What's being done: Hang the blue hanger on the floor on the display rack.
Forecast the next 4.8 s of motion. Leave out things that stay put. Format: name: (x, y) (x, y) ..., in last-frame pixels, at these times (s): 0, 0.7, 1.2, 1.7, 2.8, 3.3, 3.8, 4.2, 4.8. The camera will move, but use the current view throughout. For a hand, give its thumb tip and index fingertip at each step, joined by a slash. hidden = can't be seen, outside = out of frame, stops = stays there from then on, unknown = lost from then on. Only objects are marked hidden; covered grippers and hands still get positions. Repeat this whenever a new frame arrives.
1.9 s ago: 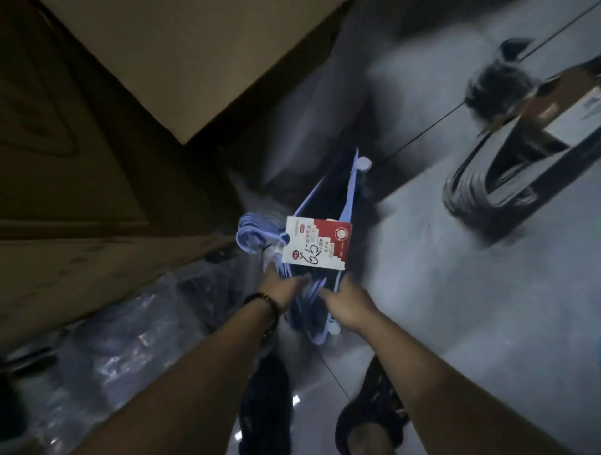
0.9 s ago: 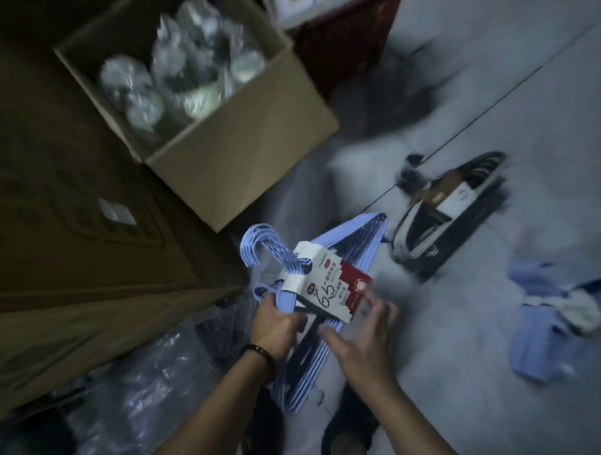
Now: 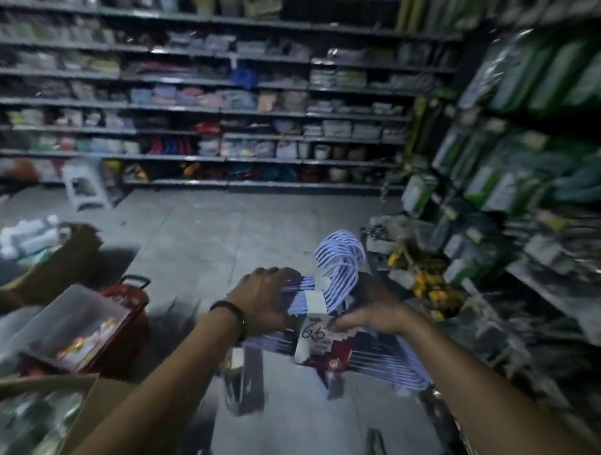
blue hanger bundle with red-white 6.5 label: (324, 333) outside outside outside outside outside outside outside outside
left hand: (297, 314)/(297, 281) outside outside outside outside outside outside outside outside
right hand: (328, 331)/(324, 294) outside outside outside outside outside outside outside outside

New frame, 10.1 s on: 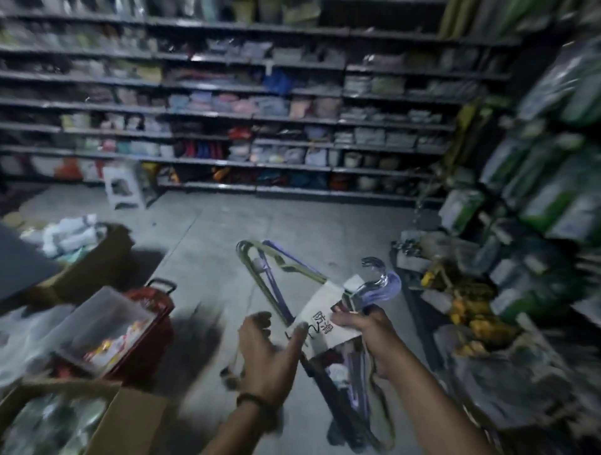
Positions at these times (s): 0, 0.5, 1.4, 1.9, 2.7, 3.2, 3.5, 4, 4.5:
blue hanger pack with red-white label: (338, 342) outside hidden hidden hidden hidden hidden hidden hidden
green hanger pack with white label: (324, 321) outside hidden hidden hidden hidden hidden hidden hidden
left hand: (303, 325)/(275, 316) outside unknown
right hand: (330, 324)/(331, 316) outside unknown

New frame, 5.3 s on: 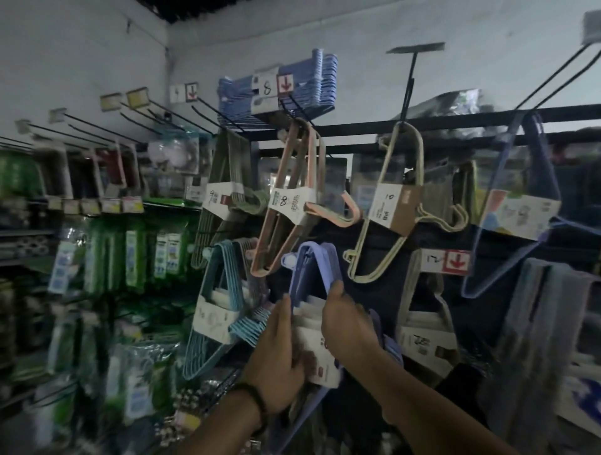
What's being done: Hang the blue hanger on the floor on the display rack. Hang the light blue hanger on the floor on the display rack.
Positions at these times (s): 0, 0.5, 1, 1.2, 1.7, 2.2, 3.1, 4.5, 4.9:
blue hanger pack with red-white label: (315, 352) (313, 343) (307, 329) stops
left hand: (315, 348)/(285, 291) (312, 350)/(291, 300) (241, 388)/(247, 384) outside unknown
right hand: (332, 307)/(339, 276) (327, 320)/(334, 294) (243, 348)/(246, 331) (143, 454)/(148, 427) outside outside outside outside outside

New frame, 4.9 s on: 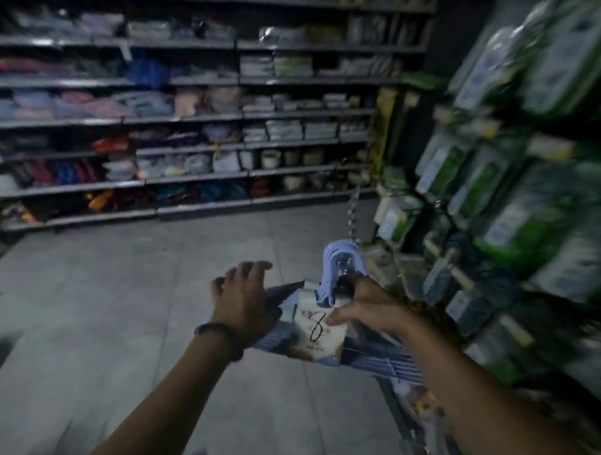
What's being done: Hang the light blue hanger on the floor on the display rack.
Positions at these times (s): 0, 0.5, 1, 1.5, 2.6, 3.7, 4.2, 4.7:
light blue hanger bundle with colorful 8 label: (319, 326) (581, 328) hidden hidden hidden hidden hidden hidden
left hand: (278, 311)/(273, 268) (568, 253)/(540, 266) unknown
right hand: (322, 324)/(323, 293) outside unknown

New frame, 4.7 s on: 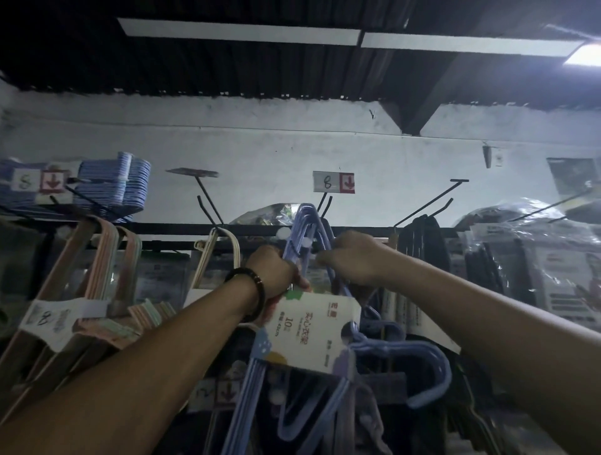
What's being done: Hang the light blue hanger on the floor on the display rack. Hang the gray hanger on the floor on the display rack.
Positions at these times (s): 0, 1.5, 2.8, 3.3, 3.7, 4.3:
light blue hanger bundle with colorful 8 label: (310, 330) (327, 316) hidden hidden hidden hidden
left hand: (315, 277)/(302, 272) (315, 298)/(308, 268) unknown
right hand: (317, 256)/(326, 267) (350, 279)/(355, 264) unknown

